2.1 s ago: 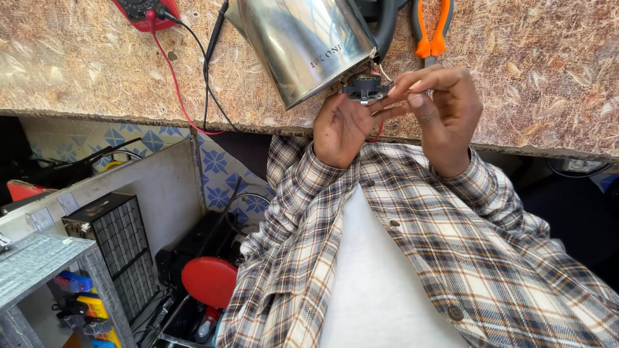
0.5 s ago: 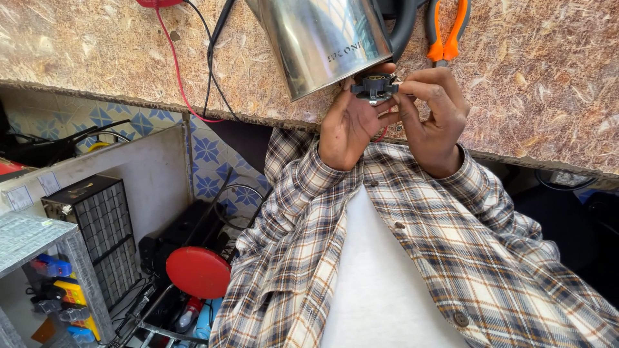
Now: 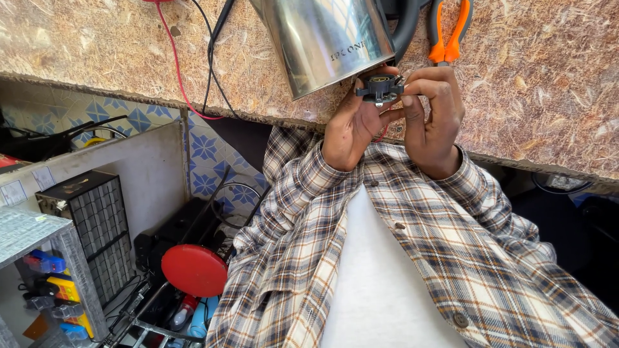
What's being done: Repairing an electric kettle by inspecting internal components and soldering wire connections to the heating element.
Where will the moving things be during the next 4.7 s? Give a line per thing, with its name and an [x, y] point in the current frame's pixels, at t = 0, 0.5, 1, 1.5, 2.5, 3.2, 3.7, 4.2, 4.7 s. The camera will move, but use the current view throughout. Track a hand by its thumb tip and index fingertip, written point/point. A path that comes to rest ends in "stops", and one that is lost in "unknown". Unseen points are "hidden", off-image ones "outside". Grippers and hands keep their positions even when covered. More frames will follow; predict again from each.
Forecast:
left hand: [357, 86]/[385, 68] [359, 84]/[387, 66] [359, 84]/[389, 67] [358, 83]/[390, 67] [361, 87]/[387, 63] [357, 82]/[389, 65] [356, 84]/[389, 68] [341, 83]/[378, 61] [343, 82]/[379, 64]
right hand: [412, 96]/[405, 88] [412, 94]/[406, 88] [411, 88]/[407, 85] [411, 86]/[405, 85] [411, 84]/[408, 85] [410, 88]/[406, 87] [408, 92]/[406, 90] [396, 85]/[393, 87] [396, 88]/[389, 89]

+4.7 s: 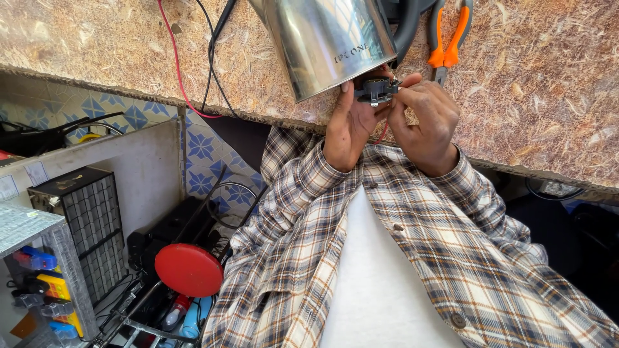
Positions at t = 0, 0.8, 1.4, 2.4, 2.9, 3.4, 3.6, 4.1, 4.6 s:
left hand: [345, 84]/[381, 67] [353, 81]/[392, 60] [350, 85]/[384, 62] [344, 83]/[373, 62] stops
right hand: [397, 91]/[390, 93] [401, 90]/[393, 93] [400, 92]/[392, 92] [393, 87]/[402, 88] stops

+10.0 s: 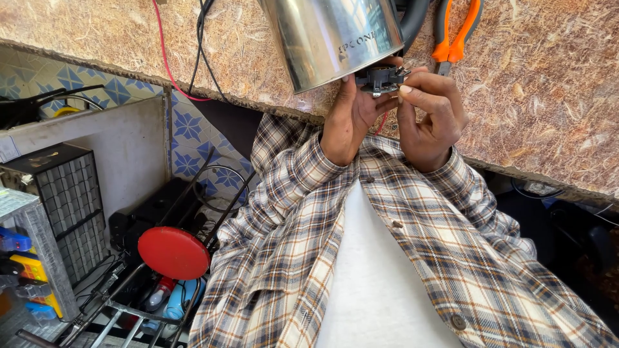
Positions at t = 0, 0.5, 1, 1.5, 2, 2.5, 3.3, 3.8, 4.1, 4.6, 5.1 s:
black round kettle power connector: [380, 79] [380, 79] [381, 78] [381, 79] [382, 79] [382, 79] [394, 87] [407, 91] [414, 85] [415, 89] [410, 96]
left hand: [349, 73]/[388, 54] [349, 73]/[389, 54] [349, 73]/[387, 54] [351, 73]/[387, 54] [350, 72]/[389, 55] [348, 73]/[389, 54] [376, 78]/[400, 70] [371, 88]/[398, 66] [396, 103]/[396, 67] [383, 98]/[392, 79] [380, 101]/[385, 89]
right hand: [403, 87]/[404, 92] [403, 85]/[404, 92] [402, 83]/[404, 90] [402, 84]/[405, 89] [407, 87]/[409, 87] [409, 84]/[408, 83] [436, 96]/[444, 94] [434, 84]/[437, 84] [438, 77]/[445, 78] [442, 77]/[450, 80] [434, 85]/[441, 88]

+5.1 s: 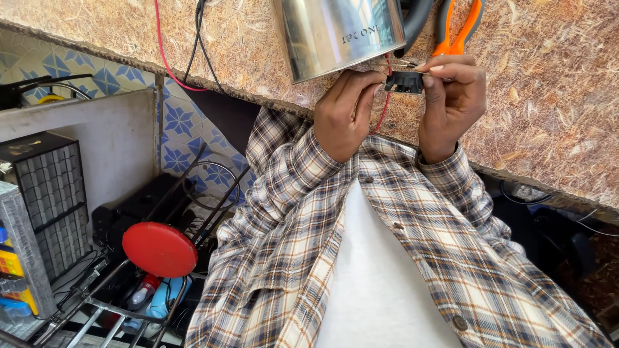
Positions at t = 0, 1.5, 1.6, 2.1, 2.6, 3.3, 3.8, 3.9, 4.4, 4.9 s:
black round kettle power connector: [406, 82] [402, 83] [401, 83] [400, 83] [399, 85] [396, 87] [384, 95] [380, 95] [377, 92] [369, 91]
left hand: [375, 87]/[381, 75] [373, 87]/[381, 71] [374, 87]/[379, 71] [371, 86]/[379, 72] [373, 88]/[377, 74] [375, 87]/[376, 75] [367, 84]/[369, 72] [362, 82]/[364, 71] [369, 92]/[357, 77] [360, 86]/[347, 71]
right hand: [432, 70]/[438, 73] [426, 76]/[434, 78] [427, 75]/[434, 77] [426, 74]/[435, 76] [424, 78]/[432, 79] [418, 83]/[424, 84] [387, 109]/[383, 114] [382, 112]/[377, 115] [378, 115]/[376, 119] [415, 76]/[413, 74]

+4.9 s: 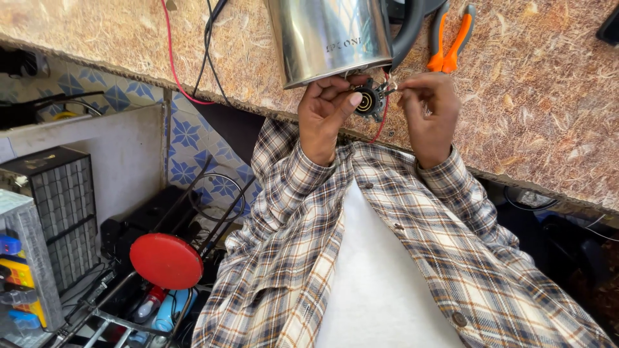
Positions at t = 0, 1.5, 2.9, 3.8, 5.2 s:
stainless steel electric kettle: [333, 32] [333, 32] [341, 100] [345, 125] [333, 117]
black round kettle power connector: [368, 101] [354, 113] [389, 147] [353, 164] [335, 123]
left hand: [359, 96]/[346, 82] [346, 107]/[345, 88] [309, 40]/[295, 31] [334, 67]/[338, 58] [365, 41]/[371, 41]
right hand: [411, 85]/[408, 84] [345, 134]/[366, 111] [395, 171]/[399, 124] [360, 189]/[320, 149] [335, 148]/[335, 99]

